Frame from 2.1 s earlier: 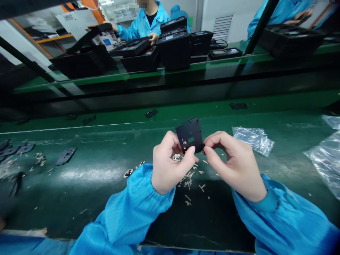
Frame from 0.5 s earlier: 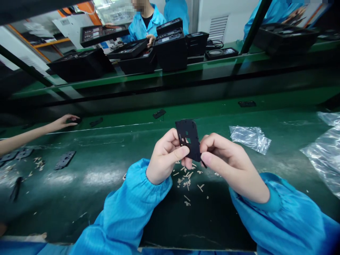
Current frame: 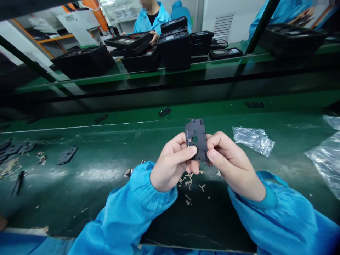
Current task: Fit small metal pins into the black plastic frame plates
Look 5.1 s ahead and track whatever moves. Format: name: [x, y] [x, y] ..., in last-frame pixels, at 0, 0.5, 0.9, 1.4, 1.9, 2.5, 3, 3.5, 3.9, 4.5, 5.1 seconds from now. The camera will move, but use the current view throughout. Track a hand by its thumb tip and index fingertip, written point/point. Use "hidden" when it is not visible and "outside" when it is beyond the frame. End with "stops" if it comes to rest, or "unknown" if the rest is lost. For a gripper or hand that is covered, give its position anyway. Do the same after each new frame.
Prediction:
black plastic frame plate: [196, 140] [195, 143] [193, 139] [191, 137] [163, 106] [162, 111] stops
black plastic frame plate: [165, 112] [165, 112] [165, 112] [165, 112] [165, 112] [185, 107] [171, 106] [179, 132] [192, 136] [186, 135] [187, 131]
left hand: [199, 146]/[200, 146] [199, 147]/[200, 149] [199, 146]/[196, 146] [197, 145]/[191, 146] [162, 115]/[159, 113] [180, 112]/[178, 108] [169, 107]/[173, 103] [191, 136]/[192, 135] [202, 140]/[200, 144] [197, 138]/[195, 142] [193, 141]/[194, 144]
right hand: [209, 151]/[212, 159] [210, 151]/[207, 153] [201, 159]/[202, 150] [206, 147]/[210, 158] [191, 151]/[197, 150] [190, 152]/[192, 151] [188, 152]/[183, 148] [202, 135]/[199, 135] [202, 141]/[198, 142] [203, 140]/[198, 140] [205, 138]/[201, 142]

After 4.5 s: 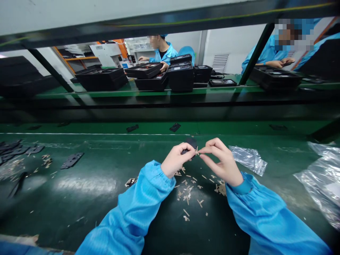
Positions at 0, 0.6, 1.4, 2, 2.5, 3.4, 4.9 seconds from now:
black plastic frame plate: [191, 146] [191, 144] [193, 143] [193, 143] [193, 143] [192, 142] [197, 151]
small metal pin with tan backing: [197, 152] [197, 153] [197, 153] [197, 152] [196, 153] [195, 154] [197, 161]
left hand: [197, 152]/[195, 156] [193, 155]/[195, 157] [193, 156]/[195, 158] [192, 156]/[195, 158] [192, 154]/[193, 155] [191, 153]/[192, 156] [197, 159]/[195, 163]
right hand: [202, 154]/[198, 154] [204, 153]/[200, 156] [200, 156]/[199, 158] [201, 154]/[199, 158] [198, 156]/[198, 159] [200, 156]/[197, 158] [204, 161]/[199, 163]

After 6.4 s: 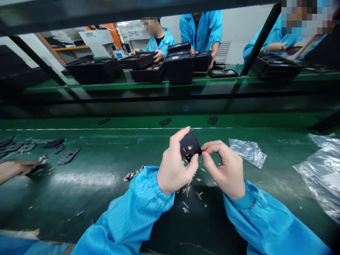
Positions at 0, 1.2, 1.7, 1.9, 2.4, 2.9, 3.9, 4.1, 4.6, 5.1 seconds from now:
black plastic frame plate: [190, 145] [189, 145] [190, 145] [190, 144] [191, 145] [197, 148] [202, 148] [201, 149] [195, 151] [190, 153]
left hand: [195, 156]/[187, 128] [195, 158]/[188, 128] [196, 158]/[188, 128] [196, 158]/[188, 127] [196, 158]/[188, 129] [196, 157]/[190, 137] [201, 163]/[194, 131] [202, 164]/[195, 133] [203, 164]/[193, 136] [203, 162]/[192, 142]
right hand: [205, 153]/[206, 157] [205, 151]/[206, 156] [204, 152]/[206, 157] [205, 153]/[207, 157] [205, 154]/[207, 158] [206, 158]/[210, 164] [204, 161]/[209, 167] [204, 162]/[208, 168] [205, 161]/[208, 165] [207, 158]/[206, 162]

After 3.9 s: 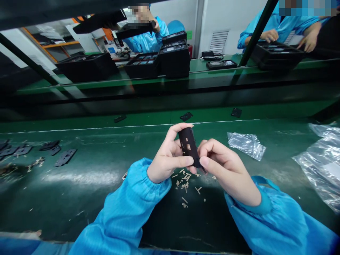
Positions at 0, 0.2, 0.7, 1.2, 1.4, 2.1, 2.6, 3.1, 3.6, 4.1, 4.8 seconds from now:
black plastic frame plate: [189, 147] [189, 148] [186, 149] [182, 152] [182, 153] [186, 151] [184, 144] [176, 113] [179, 118] [184, 118] [184, 118]
left hand: [196, 160]/[189, 126] [198, 161]/[190, 128] [199, 161]/[189, 132] [199, 159]/[188, 138] [199, 157]/[190, 141] [200, 162]/[189, 129] [198, 153]/[186, 126] [172, 120]/[172, 116] [176, 122]/[175, 118] [181, 161]/[181, 155] [181, 148]/[182, 149]
right hand: [200, 157]/[205, 163] [200, 158]/[204, 165] [201, 157]/[204, 162] [203, 154]/[203, 158] [205, 154]/[202, 157] [206, 156]/[212, 169] [198, 153]/[203, 163] [188, 148]/[194, 154] [184, 156]/[188, 156] [186, 158]/[189, 155] [185, 152]/[185, 151]

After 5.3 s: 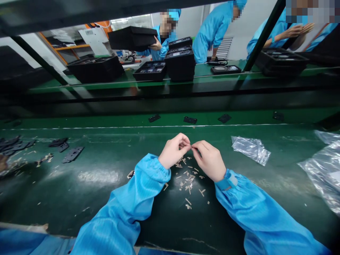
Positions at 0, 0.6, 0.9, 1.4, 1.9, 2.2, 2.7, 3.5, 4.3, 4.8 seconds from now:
black plastic frame plate: [224, 118] [224, 118] [224, 118] [224, 118] [224, 118] [224, 118] [224, 118] [249, 115] [199, 129] [185, 137]
small metal pin with tan backing: [191, 147] [192, 149] [191, 147] [192, 146] [192, 149] [192, 148] [190, 148] hidden hidden [200, 141]
left hand: [190, 148]/[188, 145] [190, 150]/[189, 147] [189, 149]/[188, 146] [188, 148]/[188, 145] [188, 150]/[191, 148] [188, 150]/[191, 148] [190, 149]/[188, 143] [191, 145]/[191, 146] [195, 144]/[196, 141] [192, 144]/[193, 148]
right hand: [194, 148]/[191, 150] [196, 148]/[193, 153] [196, 148]/[194, 150] [200, 147]/[200, 153] [195, 149]/[193, 152] [197, 149]/[194, 152] [197, 149]/[198, 154] [244, 116]/[248, 113] [212, 130]/[215, 113] [205, 142]/[206, 146]

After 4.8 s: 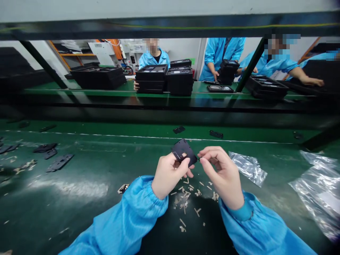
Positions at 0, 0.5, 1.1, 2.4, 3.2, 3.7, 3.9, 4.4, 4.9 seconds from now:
black plastic frame plate: [184, 152] [186, 155] [186, 155] [186, 155] [188, 157] [188, 161] [188, 163] [191, 163] [193, 163]
left hand: [190, 159]/[191, 163] [191, 162]/[193, 164] [189, 163]/[190, 170] [192, 165]/[191, 169] [192, 166]/[192, 173] [190, 167]/[192, 172] [189, 168]/[190, 174] [192, 169]/[191, 174] [197, 166]/[196, 173]
right hand: [203, 158]/[203, 162] [201, 162]/[203, 167] [200, 161]/[201, 166] [200, 164]/[203, 168] [203, 166]/[204, 170] [202, 174]/[205, 180] [201, 177]/[204, 182] [200, 174]/[204, 180] [203, 172]/[205, 178]

